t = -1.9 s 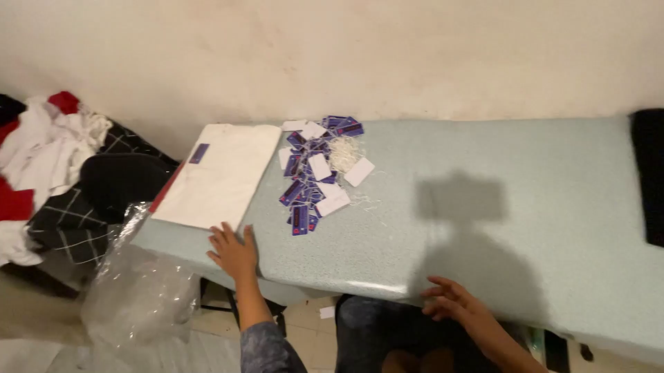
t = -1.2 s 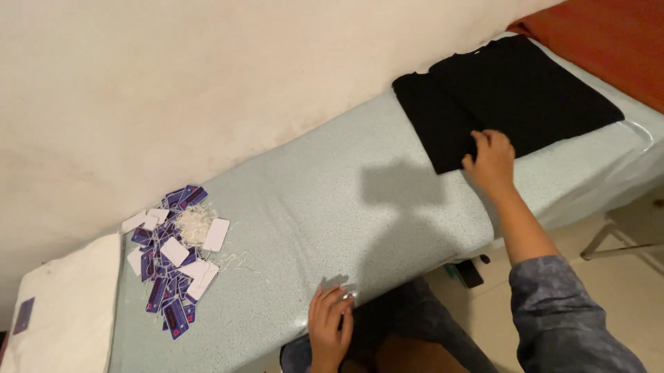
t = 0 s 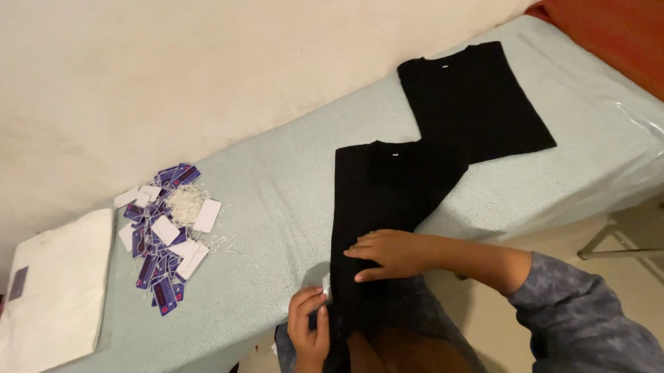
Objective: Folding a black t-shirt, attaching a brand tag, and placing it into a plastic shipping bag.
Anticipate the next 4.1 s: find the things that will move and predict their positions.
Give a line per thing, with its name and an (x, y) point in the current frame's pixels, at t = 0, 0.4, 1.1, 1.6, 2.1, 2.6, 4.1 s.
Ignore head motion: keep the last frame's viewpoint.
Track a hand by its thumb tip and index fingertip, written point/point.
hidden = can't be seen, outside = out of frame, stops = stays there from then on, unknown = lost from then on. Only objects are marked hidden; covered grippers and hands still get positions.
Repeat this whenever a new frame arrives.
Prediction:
black t-shirt: (384, 212) (383, 216) (342, 246) (346, 251) (343, 236) (339, 235) (338, 229)
left hand: (320, 306)/(326, 297) (348, 226)/(324, 210) (289, 241)/(265, 226) (323, 224)/(302, 207) (313, 197)/(292, 179) (313, 199)/(290, 178) (307, 225)/(289, 210)
right hand: (358, 273)/(344, 245) (444, 184)/(459, 184) (399, 213)/(411, 185) (339, 213)/(337, 184) (312, 196)/(296, 174) (309, 184)/(300, 168) (379, 216)/(380, 196)

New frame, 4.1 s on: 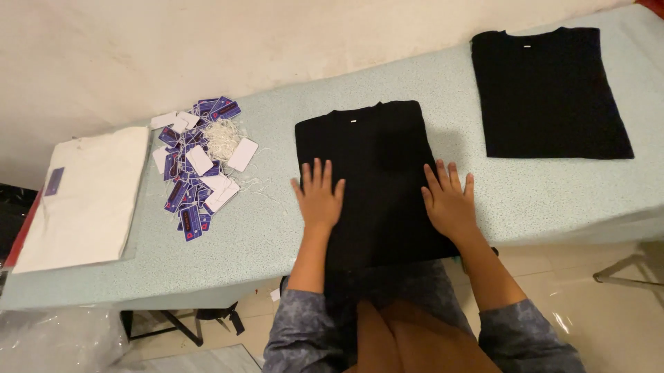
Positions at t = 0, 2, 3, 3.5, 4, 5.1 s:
black t-shirt: (376, 192) (394, 341) (336, 244) (319, 238) (422, 311) (375, 169)
right hand: (422, 187)/(426, 167) (551, 302)/(525, 295) (384, 213)/(372, 198) (374, 203)/(370, 190) (605, 277)/(578, 260) (417, 140)/(432, 115)

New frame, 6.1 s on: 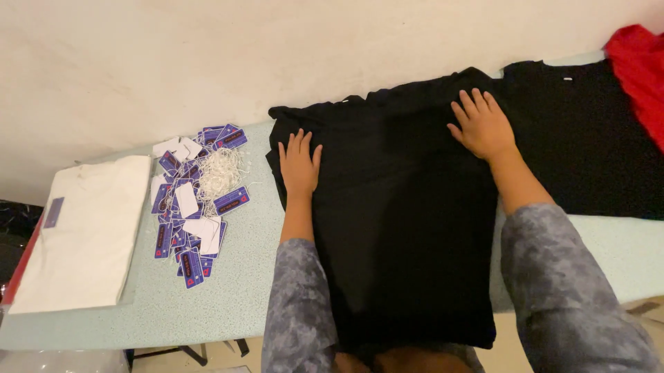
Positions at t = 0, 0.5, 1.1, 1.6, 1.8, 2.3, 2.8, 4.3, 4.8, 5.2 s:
black t-shirt: (394, 207) (393, 204) (399, 208) (410, 213) (407, 221) (401, 214) (393, 208) (400, 210) (401, 219) (402, 228)
left hand: (321, 145)/(309, 133) (344, 258)/(327, 233) (316, 262)/(316, 254) (326, 283)/(330, 265) (308, 301)/(309, 281) (351, 303)/(345, 278) (336, 234)/(324, 212) (333, 238)/(321, 213) (364, 309)/(345, 273) (358, 329)/(343, 298)
right hand: (448, 126)/(452, 102) (475, 242)/(475, 220) (522, 245)/(536, 232) (547, 268)/(547, 271) (572, 270)/(578, 274) (445, 284)/(450, 253) (431, 203)/(435, 179) (535, 322)/(540, 290) (435, 279)/(442, 248) (469, 279)/(472, 254)

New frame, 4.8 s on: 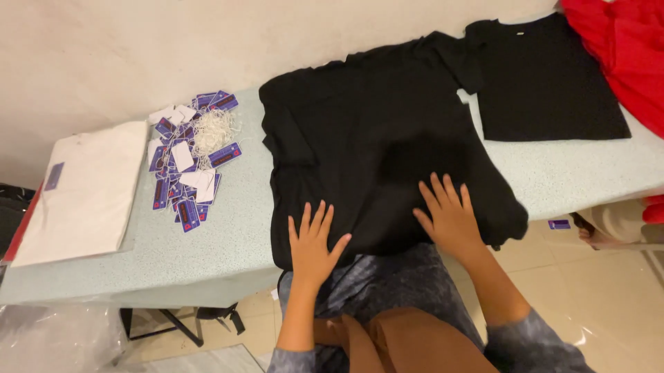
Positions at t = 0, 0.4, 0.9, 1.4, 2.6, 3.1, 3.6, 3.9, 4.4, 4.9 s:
black t-shirt: (382, 155) (382, 160) (385, 160) (384, 177) hidden (348, 125) (393, 114) (407, 110) (397, 133) (400, 168)
left hand: (352, 237)/(333, 207) (346, 255)/(332, 230) (288, 163)/(278, 167) (337, 191)/(321, 183) unknown
right hand: (415, 211)/(421, 183) (444, 201)/(446, 180) (421, 188)/(429, 167) (426, 201)/(422, 203) unknown

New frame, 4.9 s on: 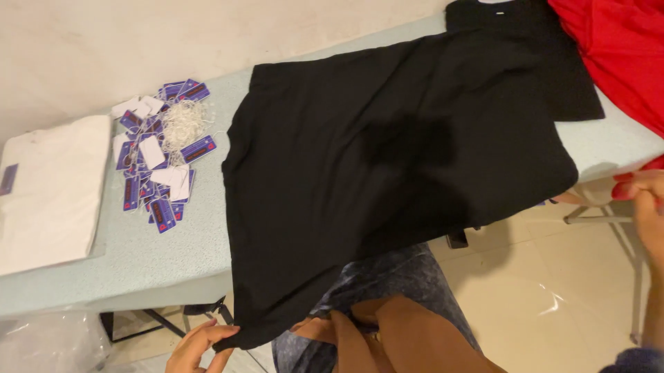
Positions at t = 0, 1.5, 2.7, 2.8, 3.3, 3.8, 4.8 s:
black t-shirt: (384, 155) hidden (392, 161) (395, 152) (397, 140) (390, 147) (397, 139)
right hand: (632, 186)/(621, 198) (615, 237)/(618, 252) (637, 169)/(623, 174) (631, 141)/(607, 144) (552, 136)/(567, 117) (522, 152)/(560, 133) (330, 119)/(333, 117)

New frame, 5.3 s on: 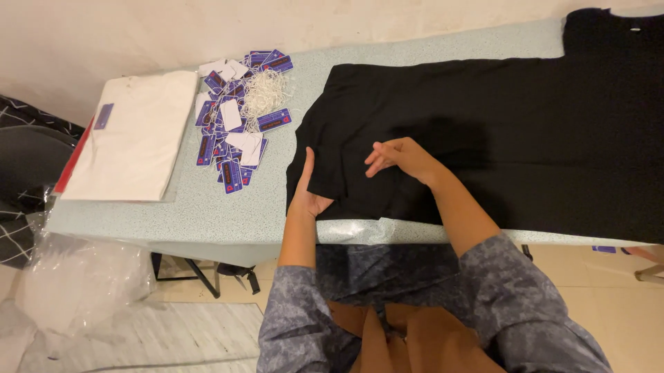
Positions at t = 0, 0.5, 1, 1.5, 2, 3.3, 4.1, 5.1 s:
black t-shirt: (482, 145) (484, 146) (480, 147) (480, 146) (477, 147) (468, 170) (447, 172) (472, 206)
left hand: (306, 146)/(344, 151) (301, 152)/(309, 140) (325, 168)/(325, 161) (335, 157)/(331, 147) (343, 161)/(342, 154) (330, 214)/(309, 189) (313, 100)/(303, 108) (292, 196)/(303, 172)
right hand: (370, 145)/(366, 165) (366, 157)/(373, 164) (369, 159)/(379, 158) (368, 169)/(381, 163) (367, 167)/(378, 159) (616, 212)/(649, 190) (603, 90)/(591, 56) outside/(636, 143)

